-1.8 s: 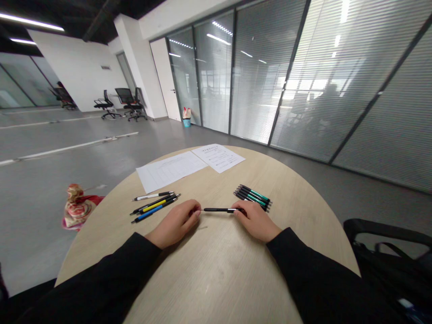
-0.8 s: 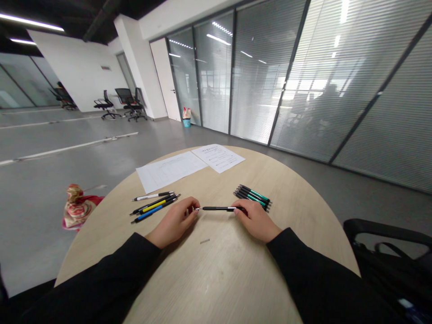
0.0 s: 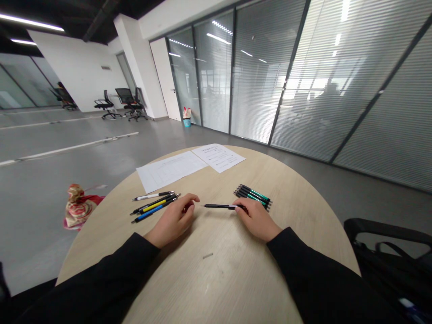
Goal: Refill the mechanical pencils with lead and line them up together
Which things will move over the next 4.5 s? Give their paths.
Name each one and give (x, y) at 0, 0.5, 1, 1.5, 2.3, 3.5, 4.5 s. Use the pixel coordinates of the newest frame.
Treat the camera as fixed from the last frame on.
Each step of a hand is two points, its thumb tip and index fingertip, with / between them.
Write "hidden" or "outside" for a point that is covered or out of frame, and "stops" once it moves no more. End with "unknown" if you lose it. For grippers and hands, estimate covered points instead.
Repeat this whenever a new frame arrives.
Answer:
black mechanical pencil: (222, 206) (227, 201) (230, 197) (228, 198) (229, 197) (224, 203) (223, 204)
small metal spring: (208, 256) (208, 256) (208, 256) (232, 230) hidden hidden hidden
left hand: (193, 206)/(198, 205) (211, 262)/(208, 261) (213, 258)/(217, 263) (227, 235)/(225, 239) (209, 217)/(211, 223) (192, 205)/(198, 210) (199, 205)/(204, 201)
right hand: (237, 208)/(233, 209) (240, 204)/(235, 205) (241, 202)/(236, 202) (240, 202)/(235, 202) (241, 202)/(236, 200) (239, 206)/(233, 206) (238, 206)/(233, 207)

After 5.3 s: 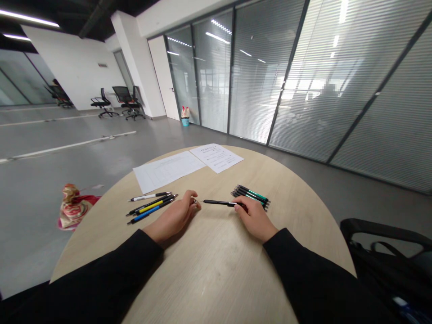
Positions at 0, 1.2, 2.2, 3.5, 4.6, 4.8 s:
left hand: (196, 206)/(199, 200) (200, 203)/(196, 216) (200, 201)/(188, 216) (203, 202)/(200, 207) (204, 204)/(195, 217) (205, 209)/(199, 211)

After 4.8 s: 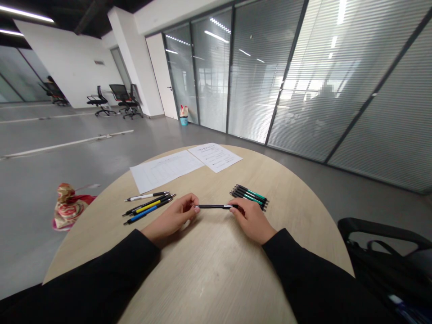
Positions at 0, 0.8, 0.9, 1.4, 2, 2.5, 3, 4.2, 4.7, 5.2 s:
black mechanical pencil: (217, 207) (216, 206) (216, 206) (203, 213) (206, 221) (208, 220) (208, 216) stops
left hand: (203, 209)/(197, 211) (200, 201)/(192, 214) (200, 200)/(191, 213) (195, 194)/(190, 205) (210, 213)/(204, 217) (212, 216)/(206, 221) stops
right hand: (232, 209)/(227, 209) (232, 210)/(227, 210) (231, 211)/(226, 211) (212, 239)/(208, 238) (207, 251)/(203, 246) (209, 249)/(204, 244) (210, 244)/(206, 242) (210, 246)/(206, 243) (210, 244)/(206, 241) (208, 242)/(204, 241)

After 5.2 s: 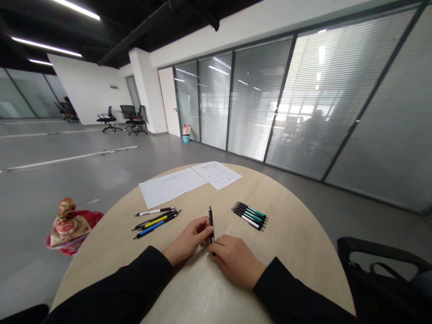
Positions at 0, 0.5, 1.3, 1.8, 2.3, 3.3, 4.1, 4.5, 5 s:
black mechanical pencil: (212, 229) (207, 229) (238, 226) (244, 223) (245, 222) (245, 223) (244, 223) (241, 220) (241, 220)
left hand: (217, 228)/(209, 236) (213, 223)/(209, 226) (211, 223)/(207, 221) (211, 224)/(208, 224) (212, 225)/(209, 227) (212, 227)/(209, 229) (211, 226)/(209, 228) (199, 224)/(200, 227) (174, 216)/(177, 217)
right hand: (213, 257)/(209, 256) (222, 249)/(215, 247) (252, 233)/(250, 235) (258, 230)/(256, 232) (257, 230)/(256, 231) (257, 227)/(254, 225) (256, 228)/(253, 228) (242, 241)/(239, 243) (229, 246)/(228, 251)

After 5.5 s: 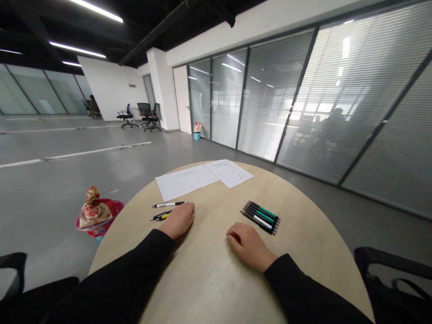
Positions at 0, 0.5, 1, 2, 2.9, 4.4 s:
blue mechanical pencil: (195, 224) (219, 230) (232, 222) (232, 226) (232, 220) (232, 215)
left hand: (192, 214)/(194, 216) (214, 210)/(210, 213) (217, 222)/(215, 223) (215, 225)/(214, 227) (215, 222)/(214, 224) (214, 216)/(213, 217)
right hand: (230, 236)/(227, 240) (228, 238)/(225, 230) (243, 225)/(239, 225) (243, 230)/(239, 229) (244, 224)/(241, 224) (252, 217)/(248, 216)

